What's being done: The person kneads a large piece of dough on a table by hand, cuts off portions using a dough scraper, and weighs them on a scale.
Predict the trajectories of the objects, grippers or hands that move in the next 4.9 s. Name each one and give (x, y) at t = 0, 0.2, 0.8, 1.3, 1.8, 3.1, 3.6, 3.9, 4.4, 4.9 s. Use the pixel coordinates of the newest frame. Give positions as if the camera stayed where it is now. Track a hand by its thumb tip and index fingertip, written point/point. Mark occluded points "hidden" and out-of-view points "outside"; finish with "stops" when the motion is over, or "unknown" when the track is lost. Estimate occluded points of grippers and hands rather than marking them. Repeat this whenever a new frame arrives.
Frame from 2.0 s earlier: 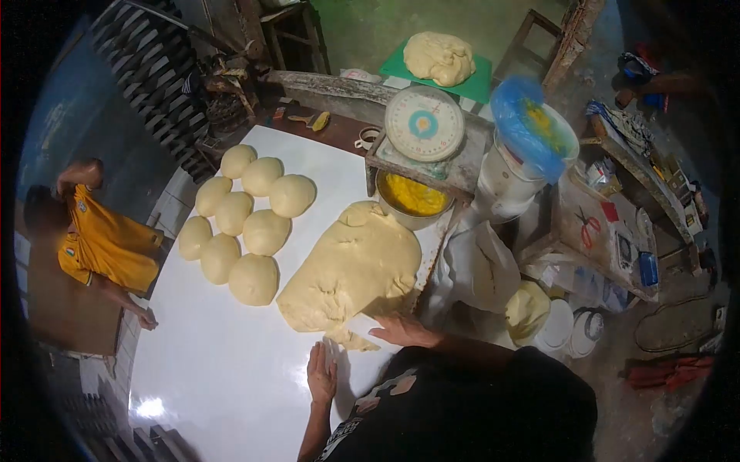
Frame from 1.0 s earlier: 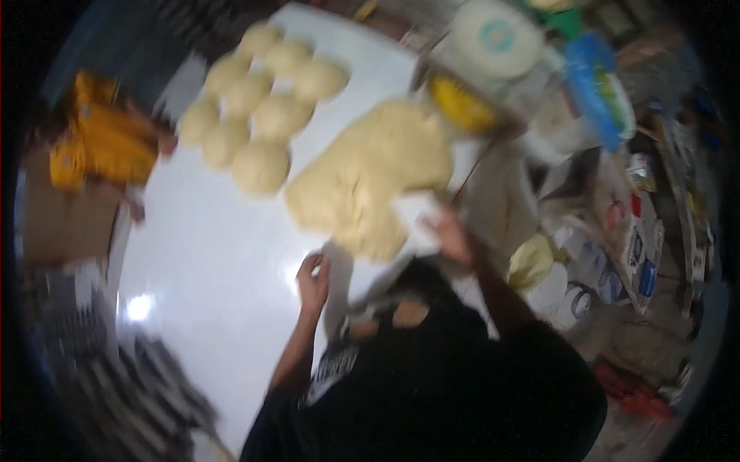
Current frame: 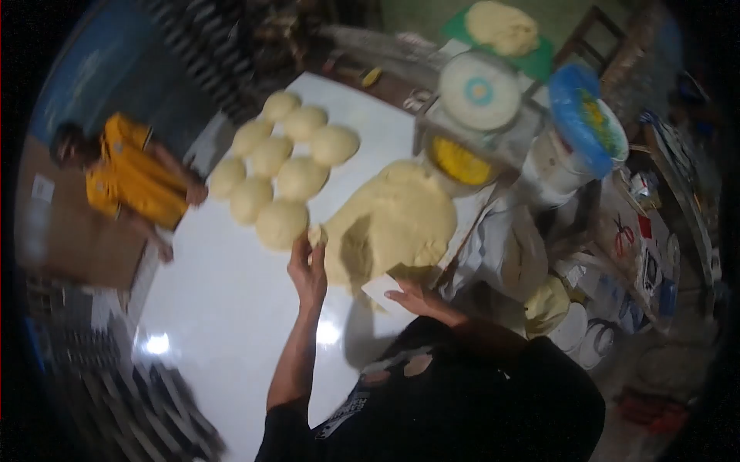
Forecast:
white dough scraper: (386, 293) (424, 257) (424, 253) (401, 269) (399, 261) (447, 234) (425, 249) (424, 240) (569, 29) (566, 34)
large dough slab: (391, 229) (391, 229) (391, 229) (391, 229) (391, 228) (406, 208) (394, 223) (393, 223) (410, 185) (410, 185)
small dough scrap: (317, 236) outside hidden hidden hidden hidden hidden hidden hidden hidden
left hand: (319, 243)/(310, 229) (457, 37)/outside (373, 250)/(357, 225) (375, 268)/(356, 241) (329, 230)/(320, 211) (373, 177)/(371, 165) (369, 214)/(371, 214) (372, 221)/(370, 220) (483, 9)/outside (455, 18)/(437, 3)
right hand: (387, 295)/(389, 286) (426, 255)/(427, 249) (427, 249)/(422, 242) (400, 269)/(404, 258) (400, 262)/(403, 247) (452, 231)/(448, 227) (428, 245)/(425, 238) (425, 237)/(424, 231) (565, 15)/(570, 15) (560, 21)/(573, 22)

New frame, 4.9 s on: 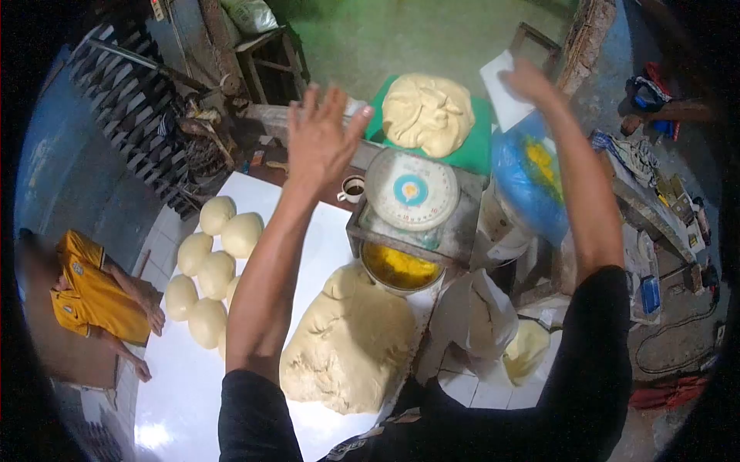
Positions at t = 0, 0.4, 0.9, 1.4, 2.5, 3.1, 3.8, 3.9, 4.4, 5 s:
white dough scraper: (506, 90) (515, 98) (531, 109) (494, 103) (305, 348) (318, 364) (307, 393) (303, 385) (380, 358) (417, 341)
large dough slab: (350, 341) (350, 341) (350, 341) (350, 341) (343, 357) (348, 341) stops
smooth dough portion: hidden hidden hidden hidden hidden (305, 408) (306, 414) (300, 413) (294, 268) (431, 108)
left hand: (368, 124)/(345, 102) (329, 234)/(310, 203) (355, 319)/(345, 293) (361, 202)/(350, 164) (288, 367)/(270, 352) (280, 417)/(261, 410) (292, 426)/(281, 420) (286, 428)/(274, 421) (245, 258)/(264, 232) (389, 92)/(345, 62)
right hand: (499, 76)/(512, 71) (507, 82)/(519, 83) (523, 92)/(534, 90) (487, 93)/(497, 91) (293, 344)/(292, 327) (302, 363)/(304, 351) (305, 399)/(310, 391) (302, 399)/(308, 394) (375, 350)/(369, 347) (426, 340)/(414, 331)

